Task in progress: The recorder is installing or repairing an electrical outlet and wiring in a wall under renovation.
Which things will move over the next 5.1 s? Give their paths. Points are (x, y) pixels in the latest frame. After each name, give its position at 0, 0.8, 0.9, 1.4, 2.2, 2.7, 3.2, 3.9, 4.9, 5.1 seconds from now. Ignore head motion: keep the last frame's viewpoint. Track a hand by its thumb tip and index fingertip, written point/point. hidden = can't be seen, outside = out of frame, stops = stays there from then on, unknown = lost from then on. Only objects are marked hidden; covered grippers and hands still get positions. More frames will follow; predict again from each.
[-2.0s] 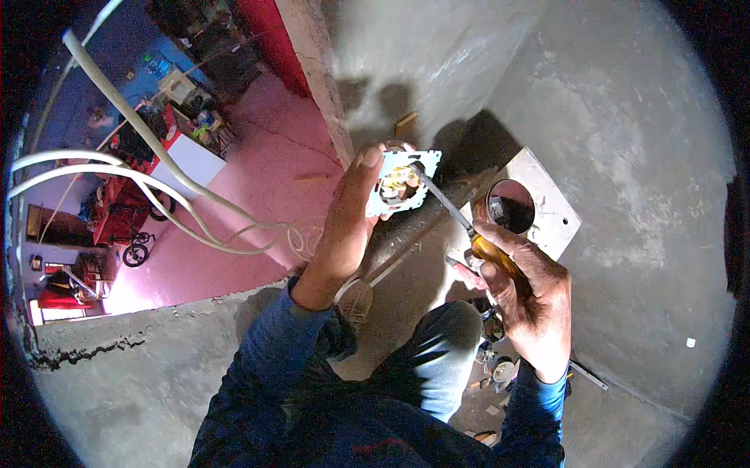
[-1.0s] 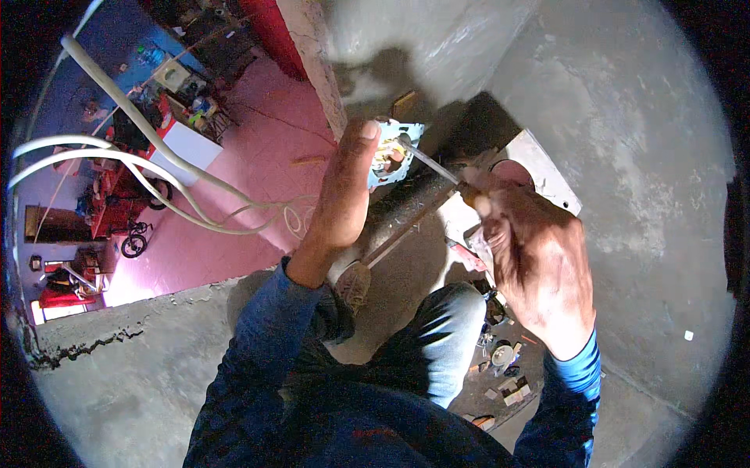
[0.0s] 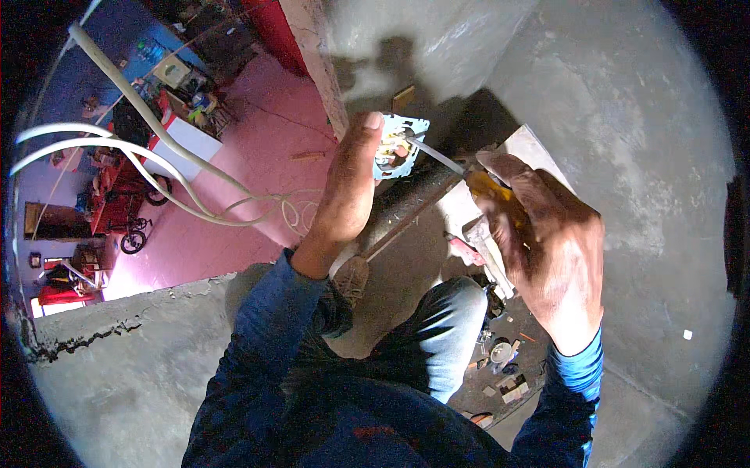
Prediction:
electrical socket with metal frame: (398, 146) (405, 148) (404, 143) (405, 138) (401, 142) (389, 152) (395, 150) (399, 147) (371, 150) (375, 151)
amber-handled screwdriver: (476, 181) (480, 201) (489, 201) (456, 192) (441, 188) (476, 198) (453, 187) (456, 186) hidden hidden
left hand: (374, 117)/(399, 128) (375, 120)/(404, 128) (375, 114)/(404, 122) (371, 109)/(400, 114) (374, 112)/(401, 123) (363, 123)/(395, 129) (362, 123)/(393, 126) (367, 123)/(396, 127) (348, 118)/(397, 136) (350, 120)/(391, 142)
right hand: (504, 213)/(502, 168) (516, 226)/(511, 184) (523, 234)/(523, 198) (498, 224)/(501, 195) (487, 222)/(486, 190) (471, 240)/(471, 197) (480, 229)/(480, 182) (484, 226)/(491, 189) (458, 307)/(458, 295) (453, 322)/(452, 311)

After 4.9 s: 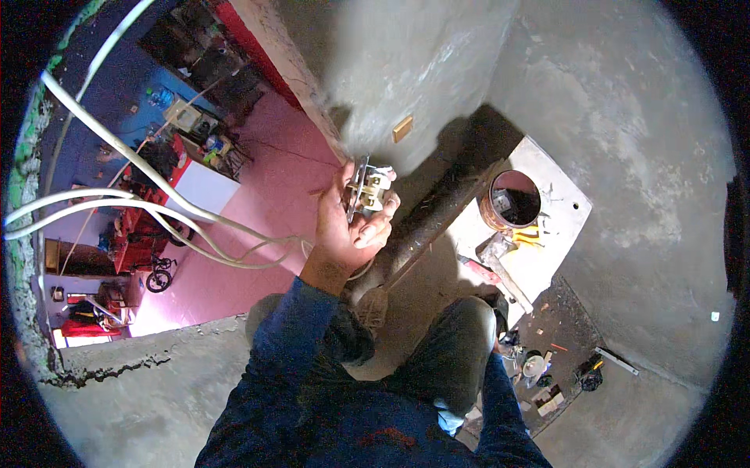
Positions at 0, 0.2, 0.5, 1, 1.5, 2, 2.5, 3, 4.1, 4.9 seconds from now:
electrical socket with metal frame: (368, 190) (370, 192) (365, 193) (365, 197) (361, 175) (367, 182) (71, 346) (451, 248) (441, 283) (432, 282)
white cable with stripped end: (115, 37) (115, 37) (115, 37) (115, 37) (115, 37) (129, 3) (115, 17) (154, 22) (117, 42) (154, 19)
left hand: (344, 161)/(390, 174) (345, 163)/(384, 181) (347, 177)/(380, 185) (347, 164)/(386, 179) (357, 154)/(388, 160) (371, 144)/(379, 149) (138, 201)/(175, 174) (448, 238)/(446, 239) (434, 263)/(419, 254) (400, 191)/(394, 175)
right hand: (479, 326)/(478, 315) (475, 342)/(475, 331) (472, 347)/(472, 337) (472, 288)/(473, 278) (521, 128)/(517, 121) unknown

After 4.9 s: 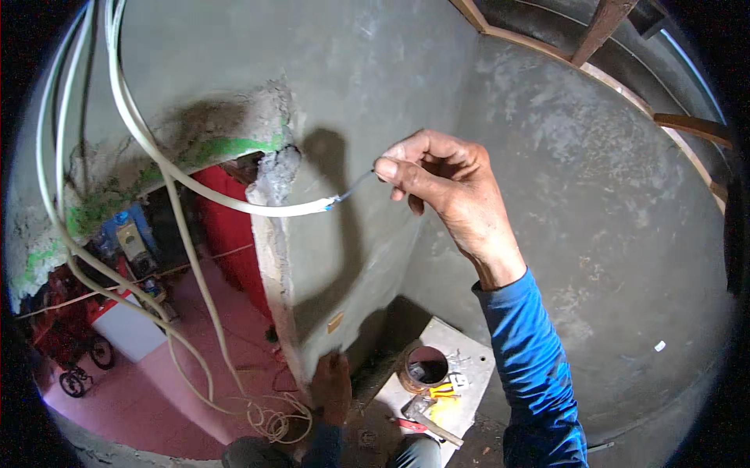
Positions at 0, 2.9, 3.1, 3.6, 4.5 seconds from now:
orange-yellow cutting pliers: (442, 390) (444, 389) (429, 403) (399, 352) (306, 310)
white cable with stripped end: (205, 192) hidden (116, 298) (134, 176) (157, 187)
right hand: (387, 169)/(388, 171) (448, 397)/(442, 391) (437, 408)/(436, 400) (392, 365)/(381, 355) (344, 311)/(313, 316)

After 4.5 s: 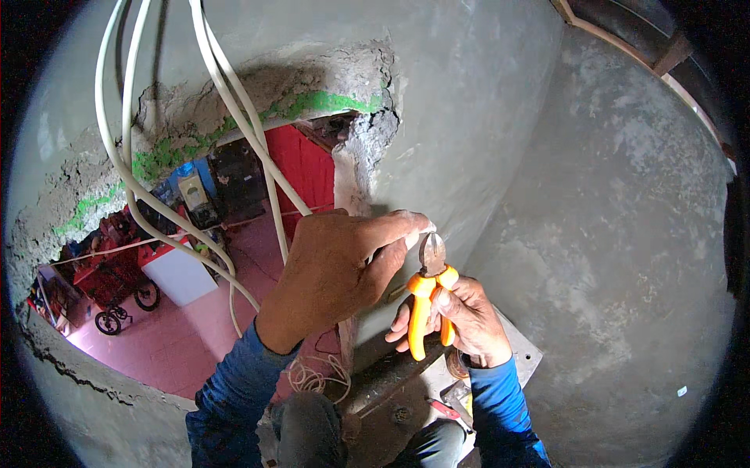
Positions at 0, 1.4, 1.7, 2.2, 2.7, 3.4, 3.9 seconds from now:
orange-yellow cutting pliers: (430, 289) (447, 283) (462, 299) (436, 401) (423, 409) (471, 434) (471, 434)
white cable with stripped end: (246, 131) (250, 129) (249, 133) (342, 298) (334, 282) (280, 83) (247, 2)
left hand: (406, 241)/(421, 226) (409, 243)/(407, 231) (402, 244)/(408, 232) (392, 222)/(393, 216) (368, 220)/(366, 208) (478, 239)/(464, 240) (554, 218)/(533, 227)
right hand: (445, 290)/(408, 290) (436, 294)/(432, 281) (442, 316)/(440, 304) (438, 404)/(443, 399) (426, 418)/(429, 406) (510, 241)/(491, 222) (547, 188)/(525, 181)

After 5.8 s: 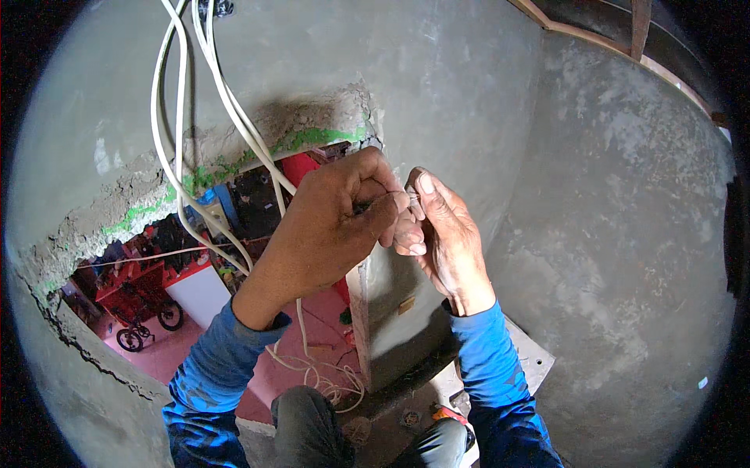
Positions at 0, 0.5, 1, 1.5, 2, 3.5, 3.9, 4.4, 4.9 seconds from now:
left hand: (405, 200)/(396, 202) (395, 201)/(390, 203) (394, 200)/(389, 202) (393, 170)/(391, 168) (400, 166)/(395, 162) (395, 202)/(375, 200) (393, 203)/(381, 199) (400, 203)/(390, 202) (388, 207)/(382, 202)
right hand: (426, 175)/(415, 210) (423, 176)/(392, 197) (418, 182)/(405, 200) (386, 226)/(375, 215) (387, 230)/(393, 217) (427, 210)/(429, 200) (421, 214)/(426, 206) (414, 208)/(425, 207) (433, 193)/(412, 207)

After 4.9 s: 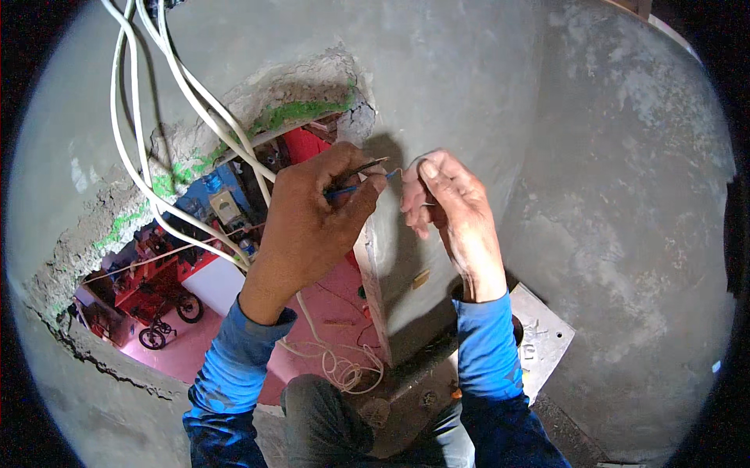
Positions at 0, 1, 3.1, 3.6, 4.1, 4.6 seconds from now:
electrical socket with metal frame: (429, 399) (429, 399) (476, 361) (507, 343) (532, 322) (516, 355)
white cable with stripped end: (211, 122) (198, 103) (416, 210) (293, 100) (235, 88) (236, 140)
left hand: (376, 183)/(369, 178) (384, 168)/(389, 169) (457, 187)/(450, 181) (340, 226)/(349, 227) (344, 224)/(355, 228) (326, 222)/(329, 211)
right hand: (429, 162)/(407, 180) (431, 163)/(412, 158) (465, 398)/(475, 362) (510, 397)/(501, 333) (501, 401)/(513, 322) (503, 442)/(494, 374)

